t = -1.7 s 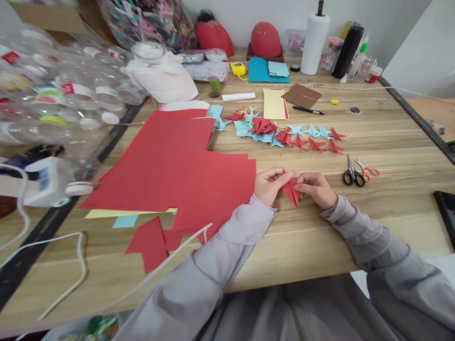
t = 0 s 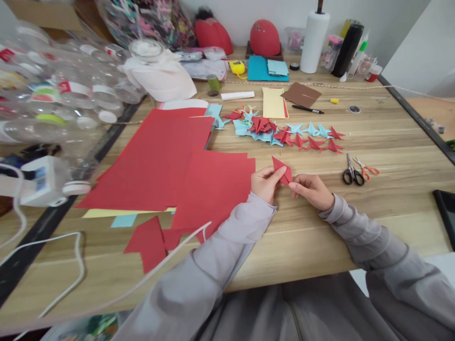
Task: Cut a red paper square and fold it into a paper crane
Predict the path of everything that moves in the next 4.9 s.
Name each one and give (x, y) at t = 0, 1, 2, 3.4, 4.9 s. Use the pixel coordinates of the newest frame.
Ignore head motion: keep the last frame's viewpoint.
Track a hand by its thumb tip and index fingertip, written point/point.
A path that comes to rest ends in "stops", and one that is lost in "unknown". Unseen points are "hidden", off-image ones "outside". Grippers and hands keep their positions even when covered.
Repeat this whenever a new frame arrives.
partly folded red paper crane: (283, 172) (285, 175) (286, 177) (293, 180) (297, 177)
left hand: (288, 168)/(285, 172) (270, 158)/(284, 174) (299, 180)/(293, 177) (296, 178)/(293, 177) (295, 177)/(292, 176)
right hand: (288, 186)/(293, 193) (287, 186)/(291, 194) (286, 190)/(292, 196) (295, 178)/(295, 179) (307, 166)/(301, 173)

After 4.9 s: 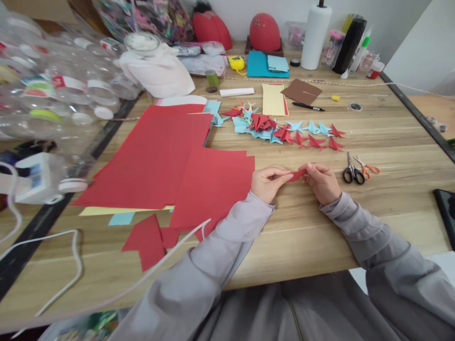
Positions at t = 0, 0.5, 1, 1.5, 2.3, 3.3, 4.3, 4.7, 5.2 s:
partly folded red paper crane: (297, 175) (294, 177) (295, 175) (293, 177) (295, 174) (294, 176) (294, 175) (289, 180) (294, 176)
right hand: (307, 164)/(301, 171) (295, 177)/(296, 178) (298, 171)/(296, 172) (293, 180)/(295, 176) (298, 172)/(300, 171) (293, 179)/(296, 176) (294, 177)/(296, 175) (296, 173)/(297, 174) (301, 167)/(298, 170)

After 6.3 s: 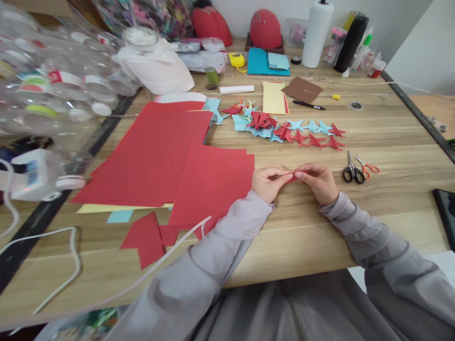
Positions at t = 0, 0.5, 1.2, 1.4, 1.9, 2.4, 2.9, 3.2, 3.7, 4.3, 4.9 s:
partly folded red paper crane: (294, 175) (293, 178) (294, 173) (294, 173) (294, 173) (294, 175) (293, 173) (292, 171) (289, 169) stops
left hand: (296, 174)/(293, 175) (296, 175)/(294, 174) (295, 173)/(294, 173) (295, 173)/(294, 174) (295, 174)/(294, 173) (295, 175)/(295, 176) (294, 173)/(289, 173) (286, 165)/(283, 166) (292, 170)/(286, 166) (297, 173)/(288, 176) (286, 164)/(284, 154)
right hand: (294, 174)/(296, 172) (294, 174)/(296, 176) (294, 174)/(296, 173) (295, 174)/(297, 175) (294, 176)/(296, 174) (295, 177)/(297, 178) (296, 172)/(295, 175) (303, 165)/(300, 169) (296, 171)/(297, 169) (294, 174)/(297, 174) (297, 171)/(295, 161)

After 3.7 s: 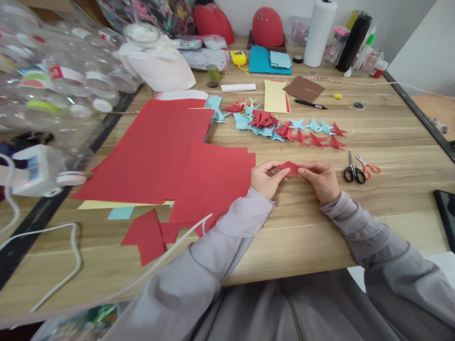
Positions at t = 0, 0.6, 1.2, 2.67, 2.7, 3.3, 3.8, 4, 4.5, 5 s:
partly folded red paper crane: (290, 169) (290, 166) (288, 168) (298, 174) (298, 174) (295, 175) (297, 170) (299, 170) (299, 172) (295, 174)
left hand: (293, 169)/(287, 165) (298, 172)/(289, 175) (287, 163)/(285, 153) (297, 173)/(298, 166) (298, 173)/(298, 166) (293, 174)/(295, 169) (294, 169)/(294, 164) (296, 172)/(295, 165) (291, 175)/(296, 170) (286, 165)/(286, 158)

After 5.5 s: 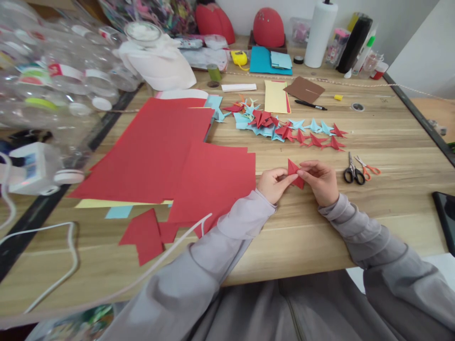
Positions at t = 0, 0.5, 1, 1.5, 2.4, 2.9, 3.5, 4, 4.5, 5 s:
left hand: (300, 174)/(296, 179) (299, 174)/(294, 182) (300, 174)/(298, 184) (298, 173)/(293, 177) (296, 174)/(291, 166) (297, 175)/(301, 166) (292, 172)/(291, 161) (293, 170)/(291, 166) stops
right hand: (297, 172)/(300, 166) (298, 170)/(301, 178) (297, 171)/(302, 178) (292, 178)/(296, 182) (295, 173)/(296, 174) (296, 174)/(306, 170) (297, 176)/(290, 173) (293, 177)/(293, 177) (299, 170)/(303, 173) (297, 171)/(301, 172)

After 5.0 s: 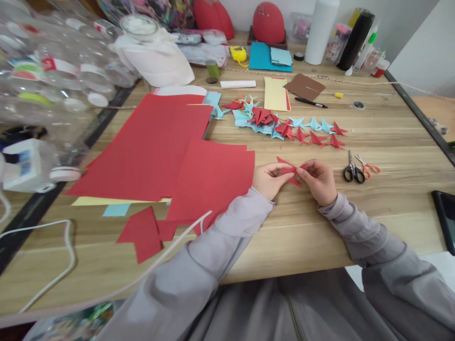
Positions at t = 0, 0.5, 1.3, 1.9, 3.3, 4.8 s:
right hand: (297, 169)/(301, 171) (294, 170)/(298, 177) (294, 170)/(296, 176) stops

